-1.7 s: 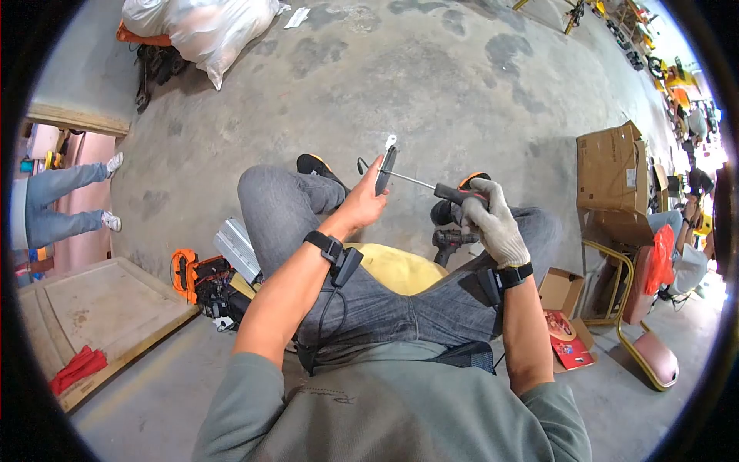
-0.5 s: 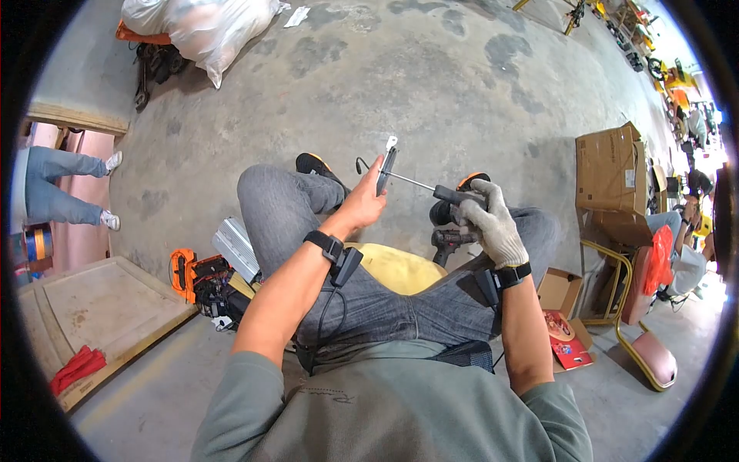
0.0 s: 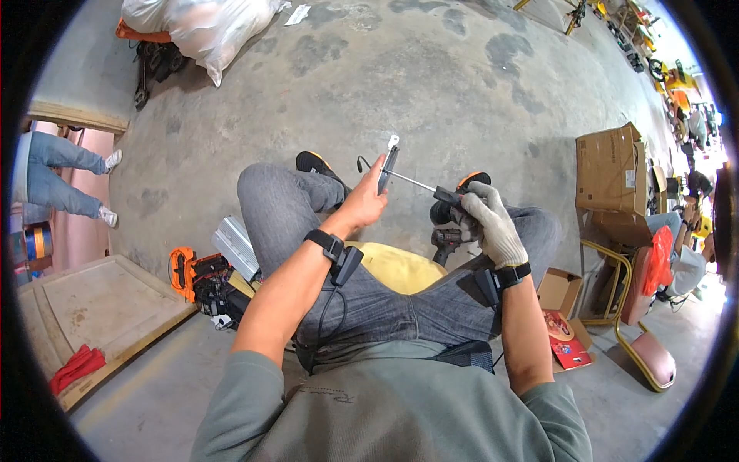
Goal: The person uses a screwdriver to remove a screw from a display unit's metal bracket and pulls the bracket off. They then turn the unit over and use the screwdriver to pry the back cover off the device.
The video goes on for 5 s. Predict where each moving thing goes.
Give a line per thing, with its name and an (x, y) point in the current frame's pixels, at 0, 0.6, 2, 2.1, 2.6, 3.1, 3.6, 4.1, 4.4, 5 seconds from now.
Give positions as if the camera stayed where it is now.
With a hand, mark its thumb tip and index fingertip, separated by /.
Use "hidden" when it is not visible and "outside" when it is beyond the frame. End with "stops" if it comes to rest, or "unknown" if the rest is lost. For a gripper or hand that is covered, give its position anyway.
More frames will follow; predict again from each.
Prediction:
black and red screwdriver: (441, 194) (442, 193) (466, 177) (458, 176) (435, 168) (417, 169) (428, 170) (413, 160) stops
black display unit with metal bracket: (388, 167) (388, 169) (418, 195) (416, 195) (401, 182) (381, 172) (355, 163) stops
left hand: (380, 197)/(382, 153) (380, 197)/(382, 153) (401, 190)/(400, 178) (403, 187)/(404, 180) (393, 165)/(401, 164) (372, 151)/(387, 153) (355, 159)/(332, 133) (372, 167)/(376, 165) stops
right hand: (466, 204)/(466, 195) (469, 198)/(469, 191) (458, 199)/(462, 197) (450, 201)/(454, 195) (421, 197)/(428, 190) (406, 190)/(411, 192) (429, 173)/(431, 180) (413, 161)/(416, 169) stops

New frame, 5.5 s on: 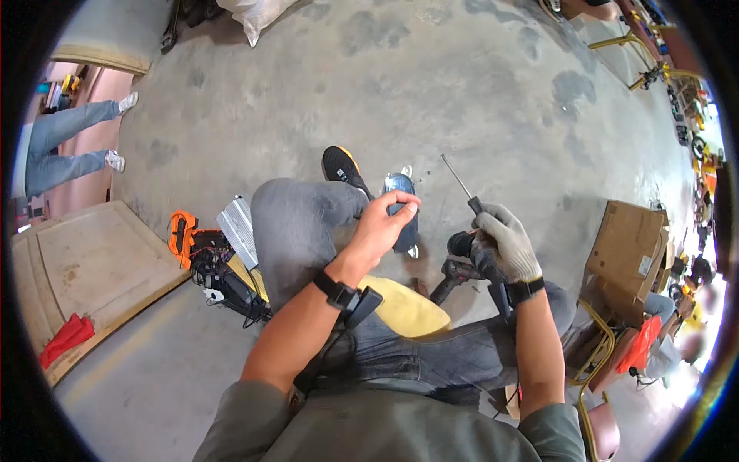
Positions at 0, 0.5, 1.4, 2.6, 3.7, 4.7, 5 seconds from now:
black and red screwdriver: (475, 203) (475, 280) (470, 289) (471, 283) (501, 271) (495, 271) (495, 271)
black display unit with metal bracket: (402, 211) (420, 228) (421, 228) (417, 222) (421, 220) stops
left hand: (416, 206)/(419, 206) (429, 218)/(437, 213) (430, 223)/(435, 224) (429, 223)/(431, 224) (424, 222)/(417, 183) (427, 227)/(435, 205) (428, 228)/(436, 207)
right hand: (483, 218)/(477, 218) (481, 304)/(476, 286) (477, 311)/(472, 293) (483, 310)/(484, 287) (524, 304)/(531, 285) (511, 306)/(523, 285) (511, 305)/(523, 285)

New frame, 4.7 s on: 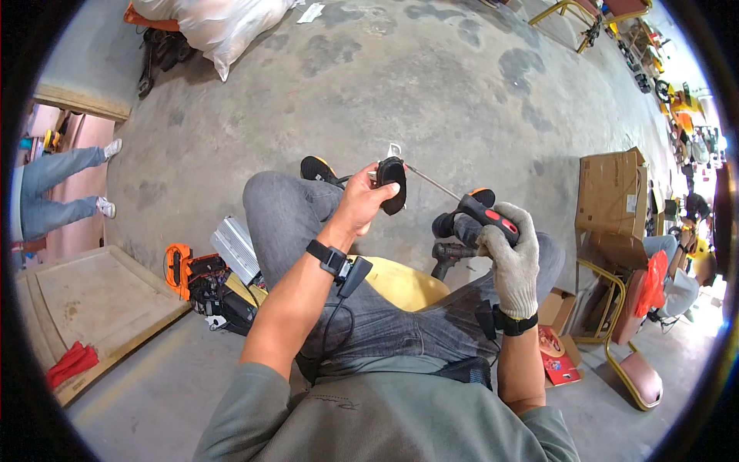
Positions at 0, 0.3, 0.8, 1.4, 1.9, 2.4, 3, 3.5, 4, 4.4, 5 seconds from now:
black and red screwdriver: (465, 203) (465, 202) (460, 204) (451, 204) (453, 202) (453, 205) (451, 206) (452, 203) (449, 205) stops
right hand: (490, 230)/(497, 211) (490, 229)/(496, 210) (481, 230)/(489, 211) (474, 227)/(482, 213) (478, 220)/(485, 207) (480, 218)/(478, 212) (475, 221)/(471, 212) (484, 213)/(478, 208) (474, 218)/(471, 210) (480, 212)/(473, 210) (471, 216)/(469, 207)

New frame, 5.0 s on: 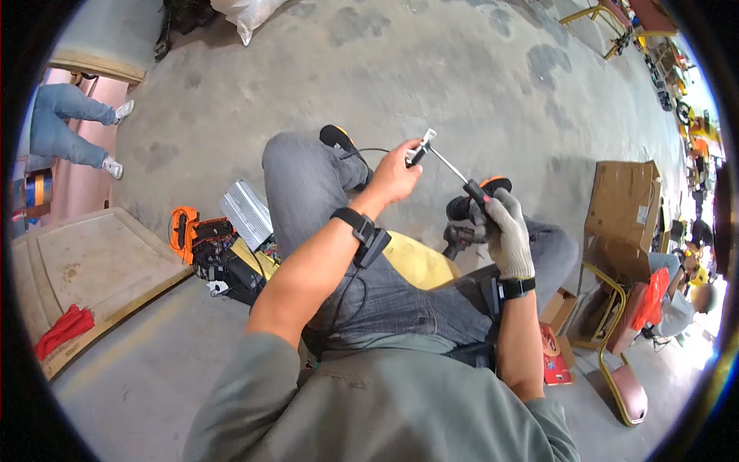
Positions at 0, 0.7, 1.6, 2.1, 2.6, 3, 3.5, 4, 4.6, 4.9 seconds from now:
black and red screwdriver: (471, 187) (469, 190) (469, 189) (469, 190) (478, 149) (447, 155) (439, 153) (438, 154) (478, 183) (482, 203)
black display unit with metal bracket: (418, 151) (417, 153) (418, 153) (419, 150) (391, 146) (396, 152) (400, 155) (399, 152) (402, 158) (417, 163)
left hand: (420, 169)/(420, 143) (418, 170)/(419, 144) (419, 170)/(421, 144) (419, 163)/(416, 140) (386, 134)/(370, 119) (398, 150)/(391, 124) (408, 157)/(409, 157) (410, 153)/(409, 155) (416, 151)/(418, 148) (426, 155)/(432, 152)
right hand: (496, 199)/(493, 191) (489, 202)/(489, 194) (499, 198)/(487, 199) (493, 201)/(484, 197) (489, 158)/(485, 163) (449, 157)/(451, 165) (439, 155)/(442, 163) (439, 156)/(441, 163) (493, 195)/(484, 193) (497, 220)/(488, 210)

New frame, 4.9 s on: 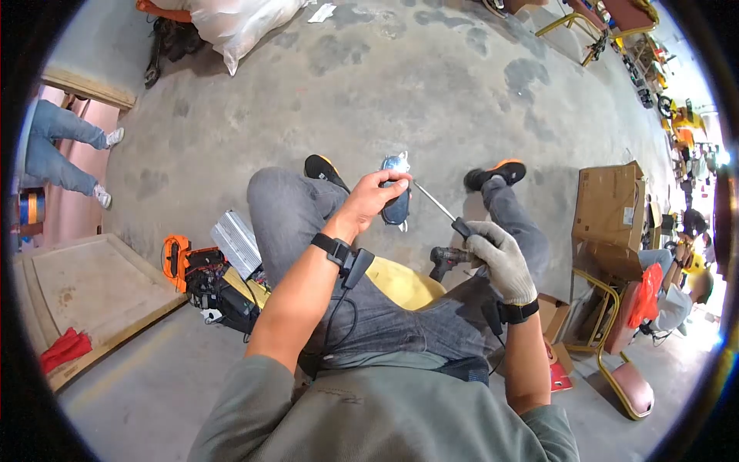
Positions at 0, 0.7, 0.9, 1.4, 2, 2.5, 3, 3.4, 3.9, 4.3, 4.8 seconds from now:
black and red screwdriver: (460, 225) (458, 233) (456, 233) (459, 234) (458, 235) (460, 226) (462, 223) (473, 216) (465, 208) (460, 208) (458, 208)
left hand: (404, 182)/(410, 179) (409, 188)/(416, 187) (408, 188)/(414, 187) (408, 187)/(410, 188) (409, 193)/(411, 193) (406, 191)/(407, 192) (405, 191)/(409, 190) (398, 190)/(393, 165) (404, 192)/(397, 183) (407, 197)/(400, 185) (403, 193)/(391, 186)
right hand: (474, 240)/(466, 231) (473, 251)/(465, 239) (472, 251)/(463, 240) (473, 251)/(465, 240) (471, 254)/(467, 239) (484, 244)/(488, 227) (485, 243)/(486, 228) (496, 235)/(497, 223) (486, 234)/(491, 215) stops

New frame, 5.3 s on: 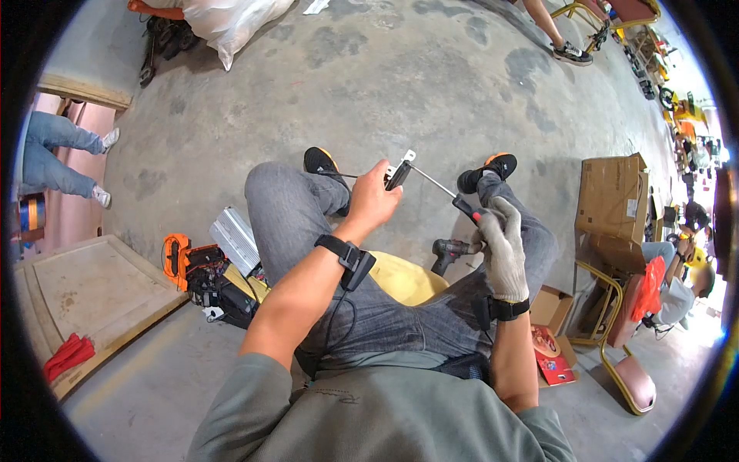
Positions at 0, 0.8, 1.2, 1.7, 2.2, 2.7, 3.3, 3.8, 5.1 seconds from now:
black and red screwdriver: (458, 202) (455, 204) (454, 205) (454, 204) (453, 204) (454, 205) (457, 204) (456, 206) (477, 199)
right hand: (488, 219)/(493, 204) (479, 219)/(483, 205) (477, 221)/(482, 207) (482, 215)/(482, 204) (479, 218)/(480, 205) (482, 214)/(480, 208) (480, 218)/(485, 205) (483, 218)/(478, 211) (497, 213)/(487, 212)

